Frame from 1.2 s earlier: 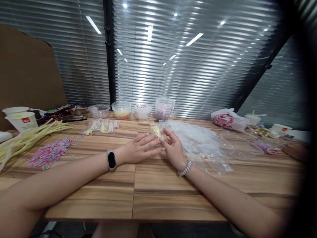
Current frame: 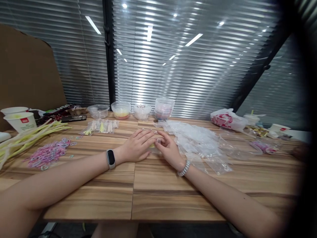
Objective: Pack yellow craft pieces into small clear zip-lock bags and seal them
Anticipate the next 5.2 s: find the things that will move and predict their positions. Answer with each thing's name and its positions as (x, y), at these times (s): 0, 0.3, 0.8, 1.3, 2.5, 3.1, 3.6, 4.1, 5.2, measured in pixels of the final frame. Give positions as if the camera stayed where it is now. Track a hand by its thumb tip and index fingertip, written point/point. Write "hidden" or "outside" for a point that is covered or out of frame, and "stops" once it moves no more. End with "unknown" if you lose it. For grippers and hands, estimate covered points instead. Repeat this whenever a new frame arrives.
small clear zip-lock bag with yellow pieces: (154, 143) (152, 143) (149, 139) (147, 139) (151, 143) (150, 144) (150, 142) (141, 132) hidden
left hand: (150, 151)/(158, 139) (150, 152)/(155, 137) (148, 147)/(149, 129) (148, 146)/(149, 129) (149, 152)/(155, 136) (149, 151)/(154, 136) (149, 149)/(152, 133) (141, 138)/(144, 126) unknown
right hand: (155, 142)/(156, 132) (156, 140)/(160, 130) (158, 138)/(158, 135) (154, 144)/(153, 135) (158, 142)/(156, 141) (155, 144)/(154, 144) (156, 141)/(155, 139) (160, 141)/(159, 140) (157, 142)/(157, 142)

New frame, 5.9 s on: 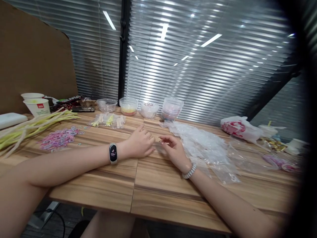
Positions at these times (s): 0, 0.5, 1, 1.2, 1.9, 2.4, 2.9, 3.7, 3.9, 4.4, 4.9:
left hand: (154, 148)/(151, 140) (157, 156)/(152, 152) (156, 155)/(150, 153) (156, 155)/(150, 153) (156, 154)/(151, 152) (155, 153)/(151, 152) (156, 159)/(156, 155) (157, 156)/(156, 153) (157, 155)/(155, 153) (155, 154)/(155, 155) (154, 153)/(156, 154)
right hand: (161, 143)/(160, 138) (167, 143)/(166, 140) (163, 148)/(163, 147) (162, 148)/(163, 148) (160, 149)/(164, 150) (158, 152)/(164, 152) (157, 155)/(163, 152) (157, 154)/(161, 152) (156, 155)/(161, 152) (156, 156)/(159, 152) (156, 156)/(157, 151)

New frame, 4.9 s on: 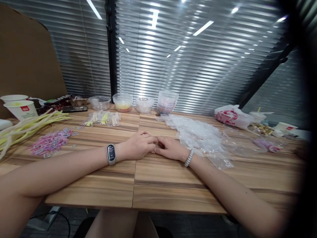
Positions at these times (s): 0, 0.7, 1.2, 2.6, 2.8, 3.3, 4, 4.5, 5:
left hand: (152, 147)/(154, 149) (154, 149)/(153, 149) (155, 149)/(155, 147) (153, 146)/(157, 137) (154, 147)/(157, 136) (154, 147)/(156, 138) stops
right hand: (154, 150)/(155, 145) (154, 150)/(154, 144) (154, 149)/(154, 144) (152, 145)/(154, 151) (151, 148)/(152, 151) (151, 149)/(150, 150) (155, 145)/(151, 145) (153, 148)/(150, 148) (150, 150)/(151, 150)

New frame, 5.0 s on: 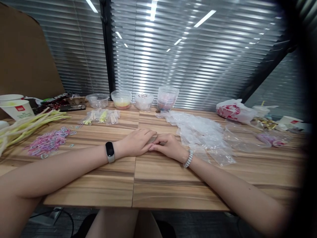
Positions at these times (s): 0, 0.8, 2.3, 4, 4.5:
small empty clear zip-lock bag: hidden hidden (192, 129) (153, 136) (152, 141)
left hand: (154, 145)/(156, 137) (154, 145)/(155, 139) (151, 144)/(149, 144) (154, 140)/(154, 126) (153, 146)/(156, 136)
right hand: (150, 147)/(150, 147) (150, 147)/(155, 147) (186, 126)/(198, 119) (150, 152)/(152, 134) (150, 154)/(151, 139)

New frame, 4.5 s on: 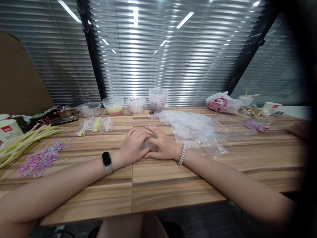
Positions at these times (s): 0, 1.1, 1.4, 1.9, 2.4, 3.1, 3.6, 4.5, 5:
right hand: (147, 157)/(146, 142) (148, 157)/(145, 148) (148, 156)/(145, 148) (148, 156)/(149, 148) (148, 155)/(147, 144) (149, 154)/(151, 147) stops

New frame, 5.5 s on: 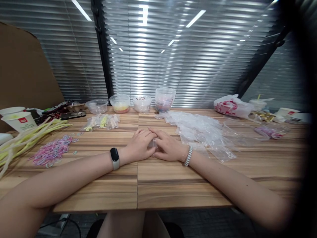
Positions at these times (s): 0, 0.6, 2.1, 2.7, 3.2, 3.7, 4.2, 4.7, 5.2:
left hand: (154, 147)/(159, 138) (155, 147)/(159, 138) (154, 146)/(157, 134) (152, 143)/(156, 139) (154, 145)/(157, 135) (155, 145)/(157, 134) (157, 147)/(158, 134) (157, 147)/(155, 132) (156, 145)/(156, 135)
right hand: (154, 154)/(156, 147) (154, 154)/(156, 146) (153, 151)/(154, 142) (154, 150)/(150, 143) (156, 148)/(154, 144) (157, 146)/(154, 142) (156, 147)/(155, 141) (155, 146)/(151, 137) (156, 144)/(153, 140)

